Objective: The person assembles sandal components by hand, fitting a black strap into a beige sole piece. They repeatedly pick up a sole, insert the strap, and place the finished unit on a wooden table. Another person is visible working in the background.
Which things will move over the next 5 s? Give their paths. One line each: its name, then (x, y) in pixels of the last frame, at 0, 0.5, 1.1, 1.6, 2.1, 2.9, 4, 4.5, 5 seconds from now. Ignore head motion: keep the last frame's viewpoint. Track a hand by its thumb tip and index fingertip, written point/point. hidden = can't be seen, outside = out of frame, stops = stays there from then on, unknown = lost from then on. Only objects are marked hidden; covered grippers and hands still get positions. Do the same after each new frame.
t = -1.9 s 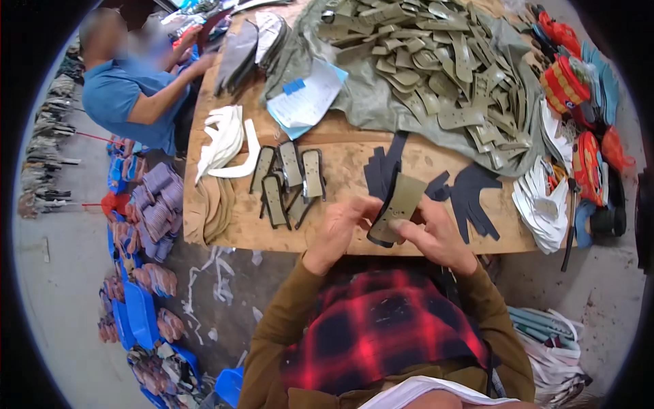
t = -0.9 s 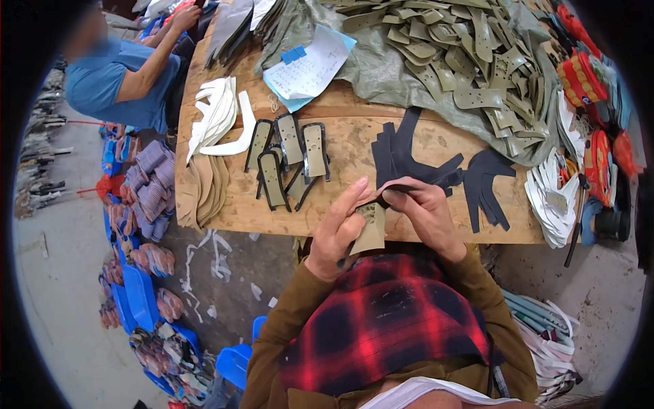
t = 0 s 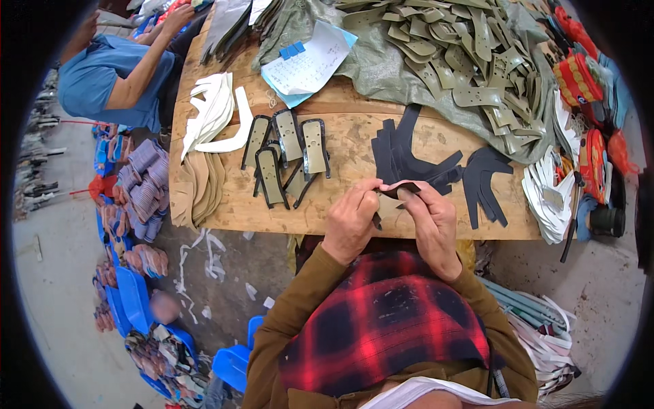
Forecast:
olive perforated sole piece: (386, 207) (383, 195) (384, 222) (394, 205) (392, 236) (397, 234) (385, 222) (381, 215) (271, 146)
black U-shaped strap: (400, 189) (390, 228) (382, 252) (420, 239) (424, 247) (427, 225) (386, 182) (379, 185) (272, 117)
left hand: (375, 205)/(374, 196) (395, 208)/(391, 192) (393, 188)/(385, 188) (382, 190)/(362, 174) (395, 237)/(385, 218) (392, 229)/(387, 235) (391, 215)/(404, 232) (396, 231)/(403, 223) (313, 161)/(267, 135)
right hand: (406, 193)/(395, 186) (410, 189)/(397, 187) (399, 178)/(401, 199) (405, 208)/(416, 212) (397, 217)/(398, 212) (400, 202)/(398, 203) (393, 186)/(389, 189) (391, 192)/(380, 184) (415, 187)/(420, 176)

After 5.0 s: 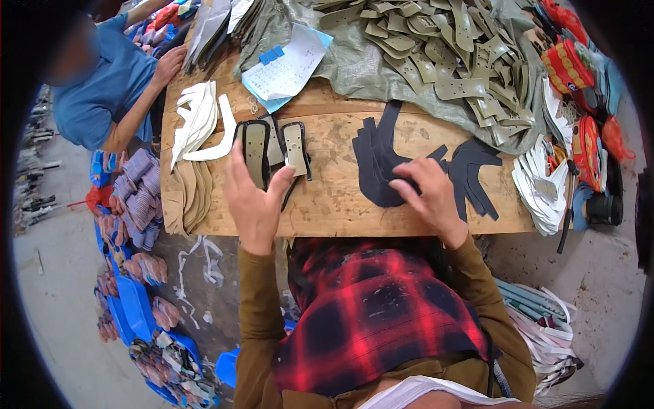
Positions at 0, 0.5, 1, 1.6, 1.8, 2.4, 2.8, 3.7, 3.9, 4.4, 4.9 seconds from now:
olive perforated sole piece: (254, 151) (255, 129) stops
black U-shaped strap: (254, 123) (231, 124) stops
olive perforated sole piece: (462, 89) (462, 89) (464, 90) (463, 100) (394, 189) (384, 195) (388, 196) (395, 217) (393, 216) (388, 208) (377, 218)
black U-shaped strap: (386, 194) (374, 184) (352, 197) (344, 198) (356, 198) (358, 200) (358, 195) (386, 198) (385, 199) (367, 204) (359, 248)
left hand: (292, 165)/(247, 142) (373, 202)/(368, 201) (339, 190)/(359, 179) (326, 190)/(346, 173) (341, 190)/(363, 175) (347, 192)/(369, 179) (350, 194)/(375, 180) (366, 218)/(370, 204) (361, 219)/(369, 204) (363, 213)/(372, 199) (366, 183)/(365, 191)
right hand: (398, 184)/(403, 174) (388, 207)/(390, 201) (470, 90)/(487, 89) (459, 104)/(456, 104) (397, 196)/(398, 173) (386, 205)/(382, 182) (387, 210)/(383, 187) (393, 229)/(394, 214) (390, 229)/(392, 213) (384, 223)/(382, 201) (377, 234)/(366, 208)

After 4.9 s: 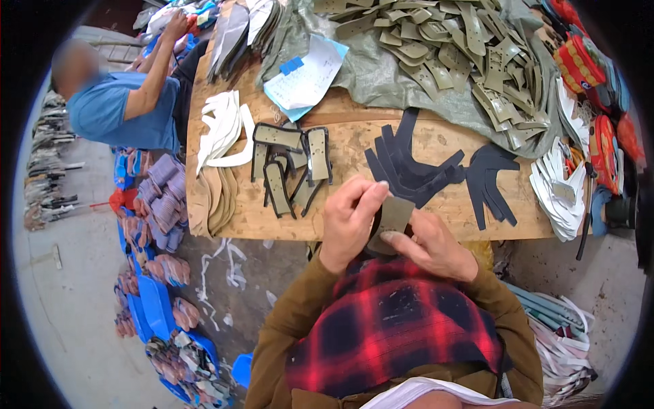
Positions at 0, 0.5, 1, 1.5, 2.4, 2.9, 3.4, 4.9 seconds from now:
olive perforated sole piece: (391, 222) (395, 219) (370, 232) (386, 226) (381, 201) (408, 252) (399, 237) (407, 251)
black U-shaped strap: (376, 252) (386, 248) (383, 197) (401, 198) (389, 194) (401, 284) (402, 274) (440, 252)
left hand: (383, 188)/(383, 197) (387, 225)/(396, 222) (376, 234)/(366, 219) (374, 231)/(372, 219) (374, 211)/(371, 200) (411, 260)/(409, 257) (385, 203)/(386, 212) (398, 254)/(395, 251)
right hand: (394, 238)/(384, 213) (398, 238)/(393, 213) (393, 207)/(384, 199) (398, 207)/(394, 202) (451, 181)/(431, 174) (401, 193)/(397, 202) (397, 194)/(403, 212) (407, 223)/(408, 230)

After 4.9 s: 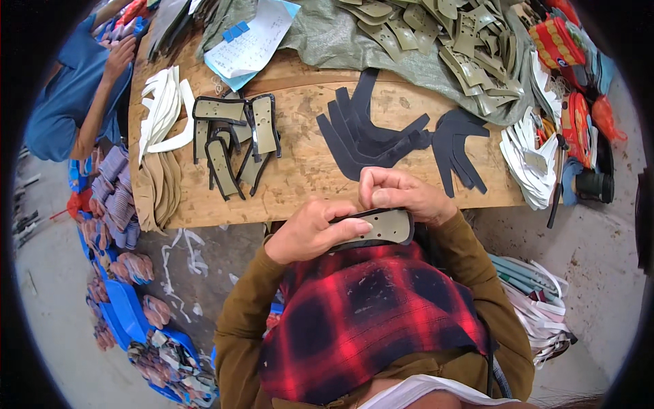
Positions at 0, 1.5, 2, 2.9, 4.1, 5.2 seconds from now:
olive perforated sole piece: (372, 227) (365, 180) (361, 197) (347, 194) (215, 125) (215, 125)
black U-shaped strap: (410, 226) (374, 151) (374, 168) (351, 163) (200, 106) (200, 106)
olive perforated sole piece: (465, 34) (465, 34) (465, 34) (465, 34) (465, 34) (452, 104)
left hand: (362, 231)/(358, 227) (364, 185)/(361, 180) (335, 170)/(374, 205) (349, 201)/(357, 211) (332, 168)/(342, 164) (306, 162)/(332, 147)
right hand: (371, 196)/(372, 203) (387, 146)/(362, 142) (373, 147)/(368, 160) (350, 195)/(340, 166) (376, 171)/(380, 153) (457, 110)/(435, 80)

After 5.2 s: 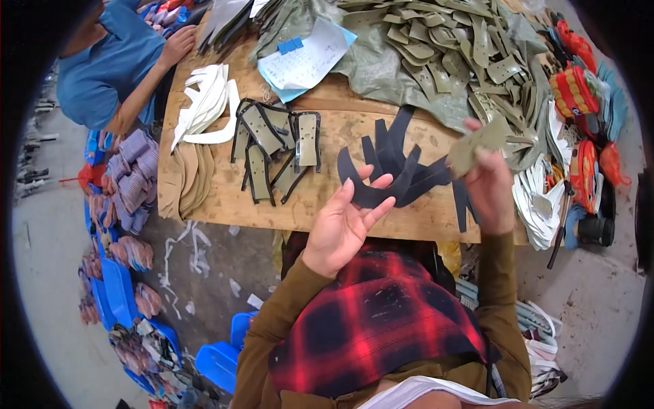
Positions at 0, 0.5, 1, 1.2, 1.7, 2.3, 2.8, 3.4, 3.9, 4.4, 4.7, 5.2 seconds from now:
olive perforated sole piece: (477, 146) (410, 209) (405, 197) (404, 197) (405, 200) (394, 227) (391, 221) (389, 221) (389, 213) (384, 227) (375, 232) (390, 220)
black U-shaped strap: (372, 195) (376, 201) (370, 201) (369, 200) (372, 200) (393, 202) (395, 198) (394, 199) (393, 197) (367, 267) (358, 266) (375, 255)
left hand: (345, 179)/(369, 170) (352, 184)/(376, 175) (354, 187)/(381, 179) (356, 187)/(382, 179) (362, 190)/(386, 181) (366, 208)/(365, 198) (369, 220)/(377, 205) (369, 219)/(374, 205) (370, 211)/(381, 197) (369, 212)/(373, 211) (373, 188)/(371, 207) (379, 225)/(388, 229)
right hand: (481, 153)/(465, 123) (404, 223)/(404, 205) (397, 211)/(401, 193) (398, 210)/(400, 193) (398, 212)/(403, 195) (402, 235)/(401, 223) (397, 228)/(399, 219) (394, 228)/(397, 218) (395, 225)/(398, 216) (382, 246)/(372, 219) (374, 247)/(369, 223) (388, 241)/(383, 220)

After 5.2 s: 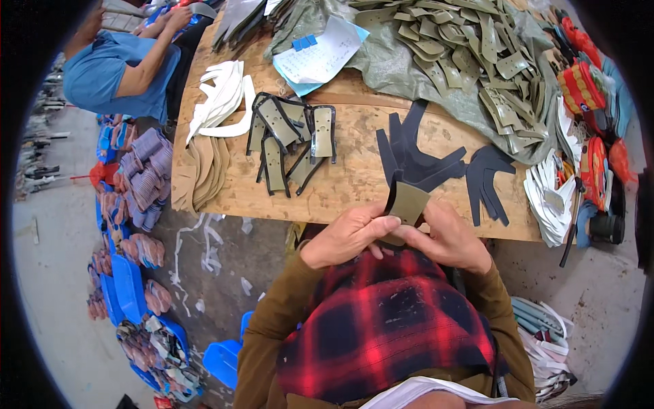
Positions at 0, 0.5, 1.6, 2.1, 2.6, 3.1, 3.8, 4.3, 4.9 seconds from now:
olive perforated sole piece: (405, 210) (372, 224) (393, 205) (388, 209) (389, 223) (393, 194) (400, 236) (406, 212) (415, 218)
black U-shaped strap: (390, 245) (390, 186) (401, 192) (385, 248) (382, 260) (405, 230) (432, 251) (438, 217) (439, 194)
left hand: (394, 214)/(402, 220) (384, 227)/(368, 206) (375, 208)/(378, 197) (395, 217)/(399, 209) (387, 191)/(382, 197) (364, 162)/(368, 158) (390, 235)/(382, 216) (393, 212)/(382, 198) (404, 214)/(400, 223)
right hand: (403, 230)/(398, 209) (400, 195)/(386, 193) (420, 185)/(402, 188) (400, 196)/(399, 205) (407, 175)/(410, 199) (398, 192)/(402, 206) (401, 219)/(402, 211) (418, 183)/(421, 185) (429, 174)/(425, 188)

